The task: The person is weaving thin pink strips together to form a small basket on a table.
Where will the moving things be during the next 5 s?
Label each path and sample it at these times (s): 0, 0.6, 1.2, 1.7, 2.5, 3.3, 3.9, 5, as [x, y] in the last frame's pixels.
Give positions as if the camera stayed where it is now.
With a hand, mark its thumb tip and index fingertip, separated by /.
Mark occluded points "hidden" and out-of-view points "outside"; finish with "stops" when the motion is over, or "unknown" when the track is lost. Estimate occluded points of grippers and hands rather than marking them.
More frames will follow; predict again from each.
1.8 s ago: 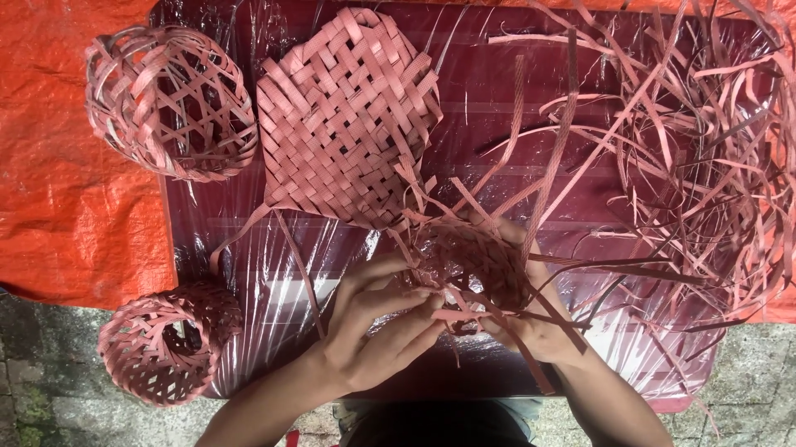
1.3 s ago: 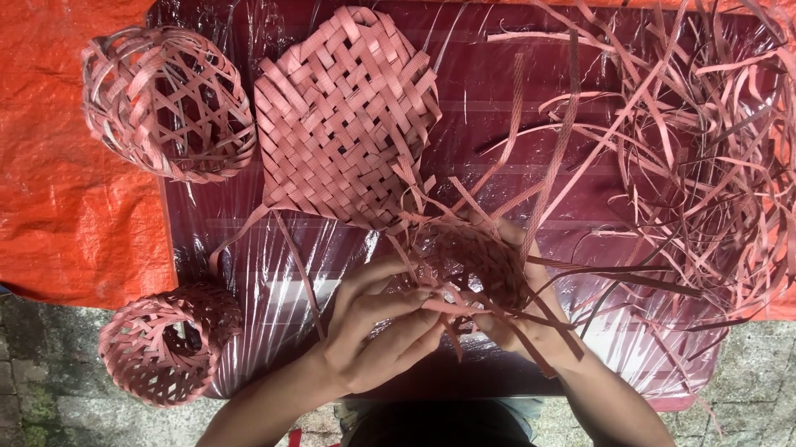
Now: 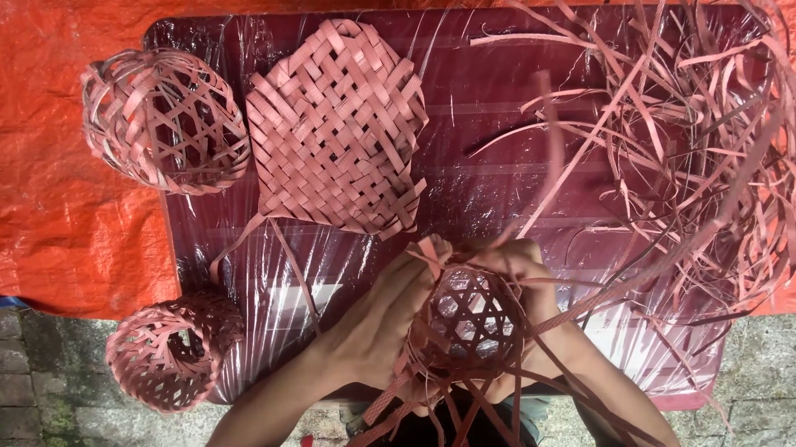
unfinished small pink woven basket: [468, 318] [473, 300] [473, 289] [470, 284] [468, 265] [451, 273] [442, 273] [448, 306]
left hand: [409, 307]/[437, 270] [427, 361]/[400, 251] [422, 311]/[409, 254] [416, 306]/[408, 238] [420, 295]/[388, 221] [402, 302]/[384, 213] [402, 290]/[389, 232] [354, 314]/[405, 254]
right hand: [493, 285]/[476, 269] [518, 289]/[510, 234] [470, 363]/[515, 236] [457, 356]/[514, 239] [461, 329]/[520, 209] [507, 218]/[446, 229] [444, 333]/[481, 222] [492, 255]/[456, 253]

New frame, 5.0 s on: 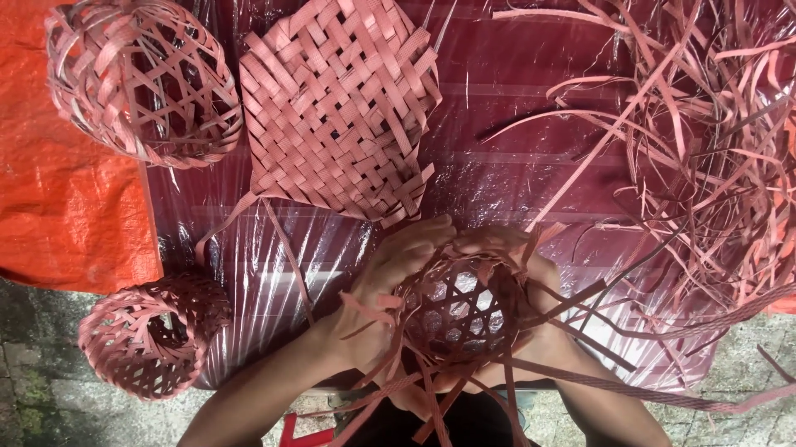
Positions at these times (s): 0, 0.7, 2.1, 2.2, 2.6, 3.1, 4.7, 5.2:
unfinished small pink woven basket: [463, 307] [440, 307] [459, 319] [459, 319] [461, 321] [461, 317] [459, 328] [463, 318]
left hand: [364, 313]/[423, 250] [377, 263]/[391, 237] [434, 291]/[448, 276] [432, 292]/[444, 273] [435, 311]/[443, 269] [430, 290]/[446, 274] [406, 263]/[411, 255] [417, 251]/[429, 240]
right hand: [508, 252]/[469, 248] [503, 325]/[476, 257] [520, 334]/[503, 275] [519, 318]/[519, 270] [534, 291]/[546, 258] [467, 273]/[476, 226] [546, 352]/[503, 282] [538, 349]/[505, 270]

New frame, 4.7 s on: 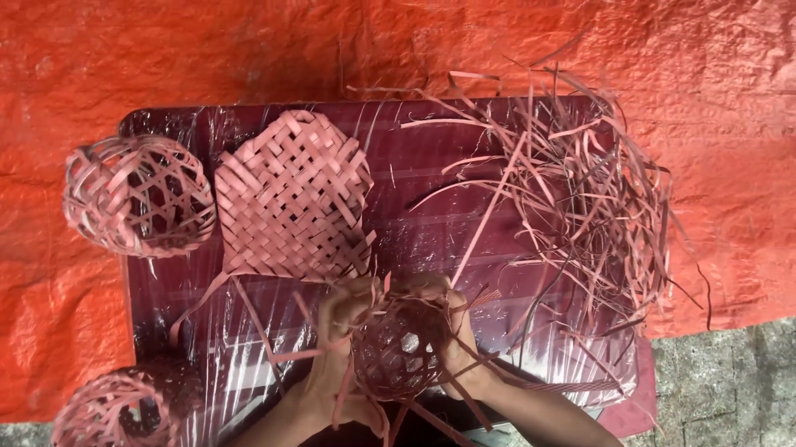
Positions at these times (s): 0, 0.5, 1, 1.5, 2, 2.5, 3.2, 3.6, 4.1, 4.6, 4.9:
unfinished small pink woven basket: [400, 346] [406, 342] [409, 348] [406, 344] [408, 339] [413, 325] [418, 332] [411, 335] stops
left hand: [356, 305]/[357, 296] [367, 298]/[372, 284] [376, 331]/[379, 304] [374, 333]/[382, 312] [388, 373]/[368, 315] [406, 381]/[372, 299] [406, 393]/[378, 307] [396, 363]/[370, 315] [409, 396]/[393, 315] [409, 398]/[386, 318] [401, 405]/[372, 293]
right hand: [458, 343]/[426, 300] [457, 346]/[428, 293] [488, 292]/[457, 287] [475, 336]/[445, 295] [456, 343]/[437, 294] [460, 333]/[452, 281] [461, 357]/[467, 317] [449, 344]/[430, 292] [452, 349]/[438, 295] [446, 350]/[427, 299] [448, 347]/[434, 282]

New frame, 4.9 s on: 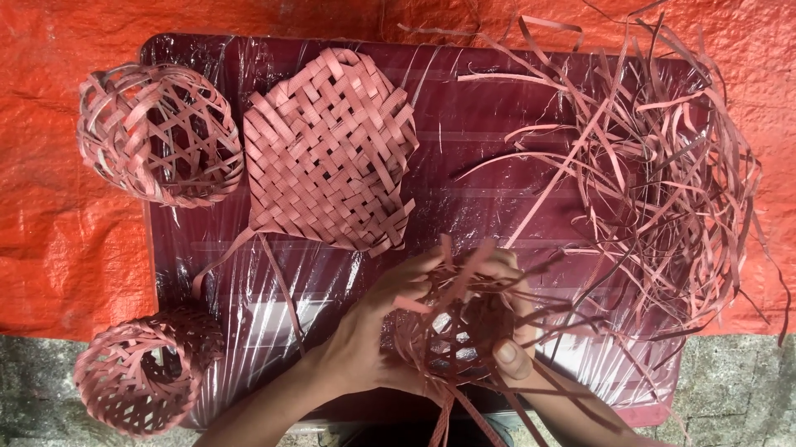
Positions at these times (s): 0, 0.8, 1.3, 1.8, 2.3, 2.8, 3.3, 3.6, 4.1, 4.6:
unfinished small pink woven basket: [458, 333] [459, 330] [437, 308] [452, 305] [454, 321] [434, 284] [452, 285] [453, 296] [448, 298] [428, 282]
left hand: [439, 403]/[422, 280] [403, 285]/[440, 246] [416, 304]/[397, 260] [448, 381]/[414, 244] [413, 315]/[424, 256] [438, 353]/[404, 233] [424, 363]/[394, 232] [416, 335]/[389, 297] [416, 320]/[413, 301] [424, 305]/[421, 300]
right hand: [498, 347]/[486, 269] [520, 328]/[481, 279] [497, 305]/[496, 261] [476, 368]/[488, 242] [485, 376]/[479, 259] [489, 316]/[474, 236] [500, 294]/[478, 224] [508, 298]/[480, 220] [495, 295]/[460, 222] [461, 322]/[461, 316]

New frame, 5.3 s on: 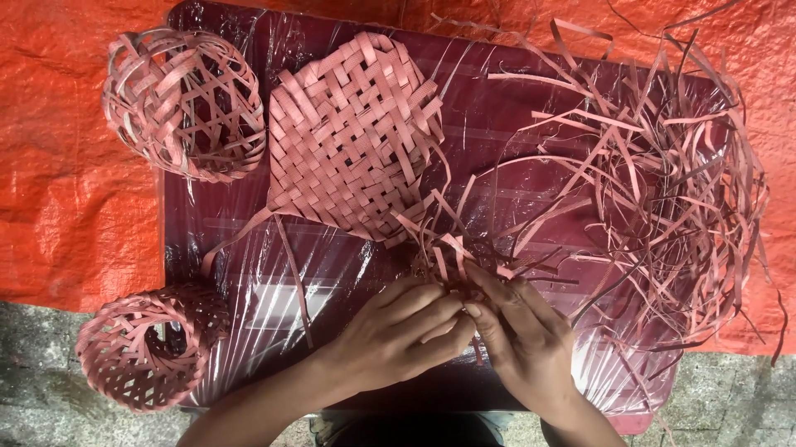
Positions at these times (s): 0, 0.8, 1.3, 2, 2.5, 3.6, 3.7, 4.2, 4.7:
left hand: [464, 320]/[470, 317] [457, 312]/[459, 308] [445, 296]/[443, 287] [424, 297]/[442, 290] [431, 299]/[440, 285] [447, 302]/[451, 277] [468, 328]/[459, 269] [443, 291]/[465, 272] [457, 304]/[461, 261]
right hand: [474, 310]/[478, 274] [491, 318]/[482, 322] [485, 329]/[483, 320] [479, 300]/[477, 288] [488, 300]/[481, 290] [488, 294]/[479, 285] [491, 289]/[484, 281] [493, 284]/[491, 298] [499, 286]/[491, 275]

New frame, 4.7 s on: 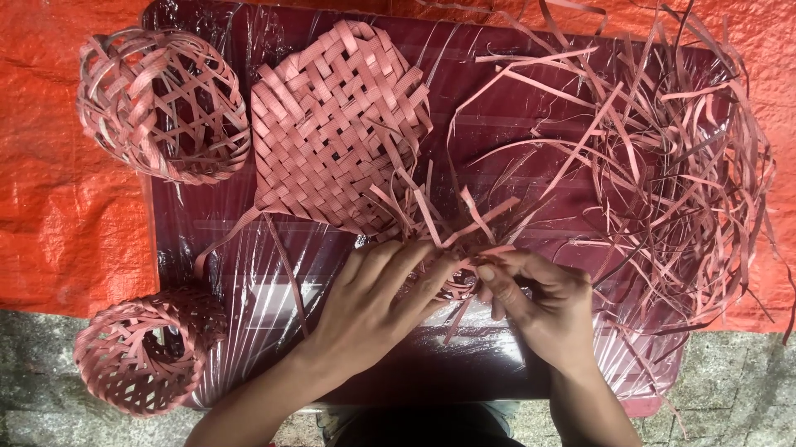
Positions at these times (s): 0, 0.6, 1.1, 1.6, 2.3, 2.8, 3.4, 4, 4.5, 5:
unfinished small pink woven basket: [453, 266] [446, 263] [448, 262] [448, 263] [456, 267] [458, 268] [462, 268] [462, 273] [475, 290] [469, 282]
left hand: [448, 298]/[448, 254] [438, 294]/[450, 279] [438, 290]/[447, 282] [442, 294]/[450, 277] [462, 303]/[466, 266] [462, 302]/[463, 265] [465, 303]/[466, 269] [450, 294]/[469, 278] [459, 338]/[448, 283] [454, 325]/[472, 280]
right hand: [488, 278]/[480, 267] [467, 310]/[477, 289] [467, 295]/[476, 290] [468, 295]/[472, 288] [487, 285]/[493, 266] [469, 319]/[483, 265] [477, 290]/[490, 273] [480, 285]/[497, 278] [504, 355]/[529, 282] [481, 330]/[502, 280]

